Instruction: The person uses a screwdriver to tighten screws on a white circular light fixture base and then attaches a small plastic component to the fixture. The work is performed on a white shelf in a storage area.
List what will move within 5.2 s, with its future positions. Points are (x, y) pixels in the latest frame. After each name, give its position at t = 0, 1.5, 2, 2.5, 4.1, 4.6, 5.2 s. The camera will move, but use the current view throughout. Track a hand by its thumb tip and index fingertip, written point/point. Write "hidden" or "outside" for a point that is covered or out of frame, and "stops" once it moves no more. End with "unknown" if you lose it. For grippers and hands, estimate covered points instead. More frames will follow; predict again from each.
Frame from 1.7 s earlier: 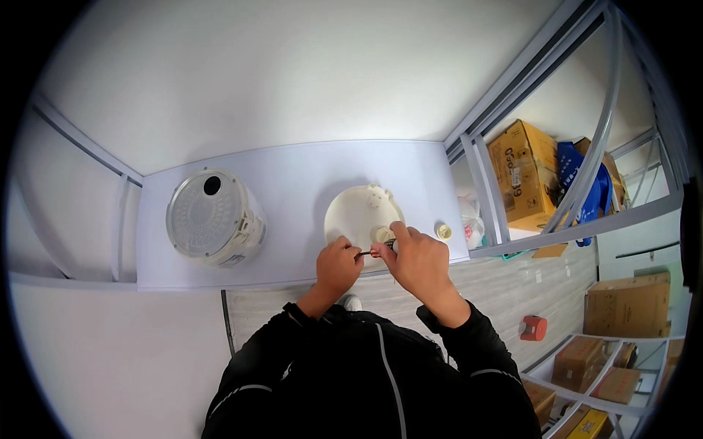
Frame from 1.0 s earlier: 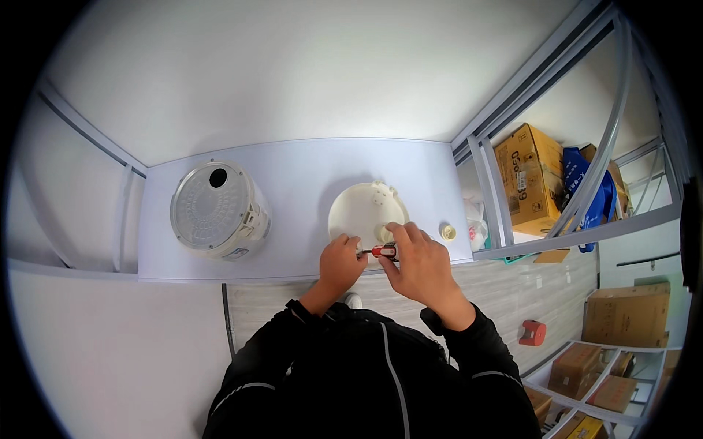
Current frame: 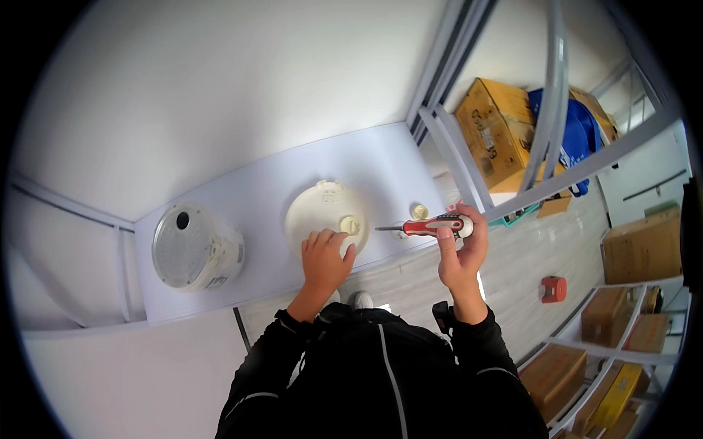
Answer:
red and white screwdriver: (426, 227) (476, 257) (442, 250) (379, 255) (382, 245) (371, 246) (372, 249)
left hand: (350, 247)/(346, 237) (393, 228)/(390, 228) (336, 237)/(335, 232) (315, 255)/(316, 250) (332, 256)/(333, 251) (344, 254)/(344, 249) (344, 255)/(343, 250)
right hand: (439, 228)/(455, 207) (484, 258)/(496, 237) (448, 248)/(458, 223) (382, 255)/(389, 225) (379, 248)/(387, 219) (376, 258)/(375, 232) (382, 257)/(375, 237)

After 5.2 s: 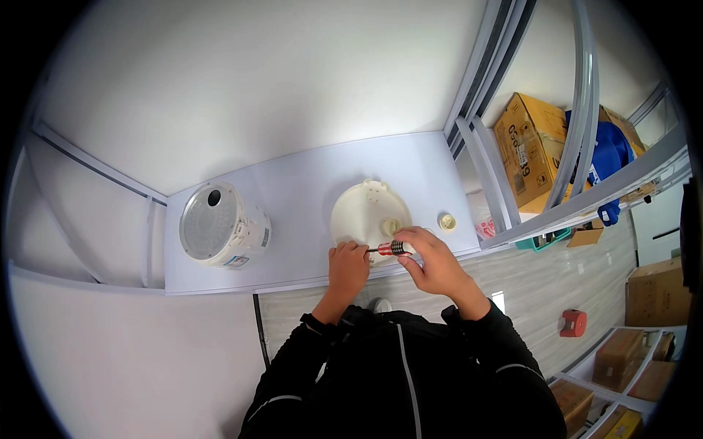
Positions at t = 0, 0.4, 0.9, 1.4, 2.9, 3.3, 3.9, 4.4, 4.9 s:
red and white screwdriver: (392, 249) (388, 253) (390, 249) (391, 248) (392, 250) (390, 251) (391, 250) (390, 251) (411, 244)
left hand: (367, 255)/(367, 249) (369, 255)/(369, 250) (370, 256)/(369, 251) (370, 257)/(370, 251) (375, 257)/(371, 251) (375, 256)/(371, 250) (376, 258)/(372, 251) (376, 257)/(372, 253) (353, 258)/(352, 246)
right hand: (401, 259)/(396, 238) (397, 264)/(392, 242) (390, 256)/(401, 222) (391, 250)/(406, 221) (389, 252)/(403, 225) (389, 255)/(401, 230) (393, 251)/(409, 228) (389, 252)/(406, 239) (411, 240)/(421, 232)

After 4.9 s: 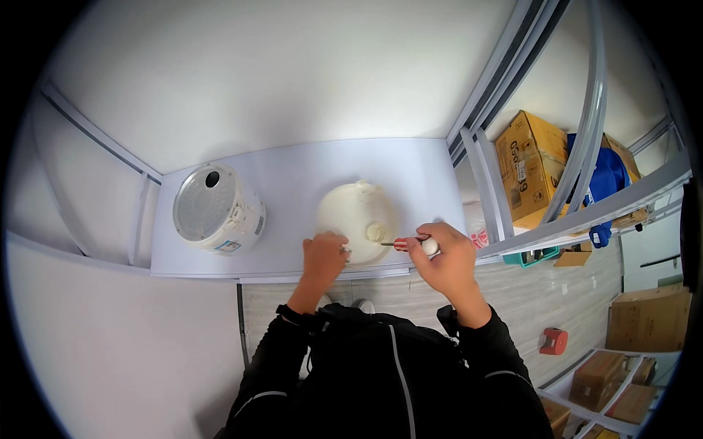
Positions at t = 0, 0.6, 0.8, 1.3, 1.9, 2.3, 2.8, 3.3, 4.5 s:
red and white screwdriver: (409, 244) (411, 249) (415, 249) (423, 244) (466, 248) (483, 281) (483, 287) (456, 268) (421, 261)
left hand: (345, 254)/(345, 243) (369, 241)/(346, 221) (356, 250)/(353, 225) (358, 249)/(360, 227) (401, 241)/(407, 234) (411, 246)/(413, 246) (416, 243)/(416, 245) (383, 237)/(383, 235) (359, 246)/(362, 243)
right hand: (409, 240)/(419, 233) (417, 248)/(426, 238) (418, 249)/(428, 239) (429, 241)/(439, 232) (476, 250)/(486, 245) (488, 282)/(498, 278) (491, 290)/(500, 284) (463, 270)/(474, 263) (426, 261)/(437, 253)

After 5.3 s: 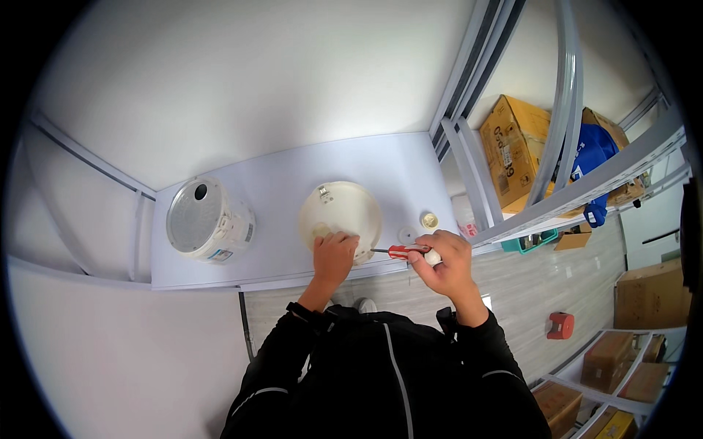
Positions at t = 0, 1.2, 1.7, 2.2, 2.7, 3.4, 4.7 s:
red and white screwdriver: (404, 252) (384, 247) (377, 246) (373, 248) (370, 249) stops
right hand: (409, 253)/(419, 242) (385, 253)/(393, 242) (380, 252)/(387, 239) (375, 254)/(382, 243) (380, 258)/(378, 243) (376, 263)/(371, 249) (369, 257)/(380, 244)

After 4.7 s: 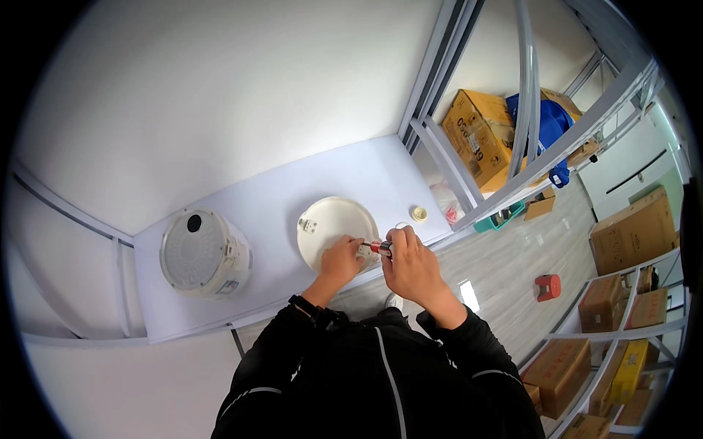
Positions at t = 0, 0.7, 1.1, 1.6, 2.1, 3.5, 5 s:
red and white screwdriver: (379, 247) (382, 246) (383, 244) (385, 242) (384, 243) (386, 244) (461, 213)
left hand: (359, 259)/(362, 242) (361, 260)/(361, 242) (359, 261)/(361, 242) (358, 261)/(361, 243) (359, 261)/(361, 243) (360, 261)/(363, 243) (398, 236)/(397, 230)
right hand: (383, 255)/(392, 239) (381, 252)/(396, 235) (379, 245)/(401, 233) (385, 245)/(400, 229) (393, 244)/(405, 230) (388, 247)/(403, 236) (460, 218)/(469, 201)

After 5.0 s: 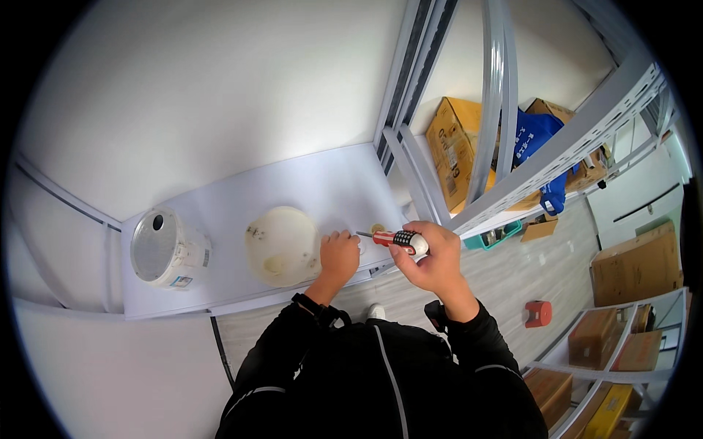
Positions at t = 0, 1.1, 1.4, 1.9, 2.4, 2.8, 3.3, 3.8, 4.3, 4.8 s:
red and white screwdriver: (394, 239) (400, 243) (406, 245) (372, 244) (339, 249) (340, 261) (331, 271) (327, 268) (319, 268) (318, 265)
left hand: (356, 250)/(355, 244) (350, 249)/(351, 251) (354, 249)/(354, 251) (314, 245)/(314, 241) (300, 262)/(301, 260) (301, 260)/(304, 258) (304, 255)/(305, 251) (304, 251)/(307, 248) (302, 256)/(307, 252) (307, 257)/(307, 252)
right hand: (392, 245)/(406, 227) (398, 252)/(411, 235) (405, 253)/(418, 236) (372, 252)/(383, 233) (339, 258)/(352, 240) (338, 270)/(352, 253) (330, 276)/(344, 262) (326, 273)/(338, 260) (317, 273)/(330, 260) (316, 270)/(327, 257)

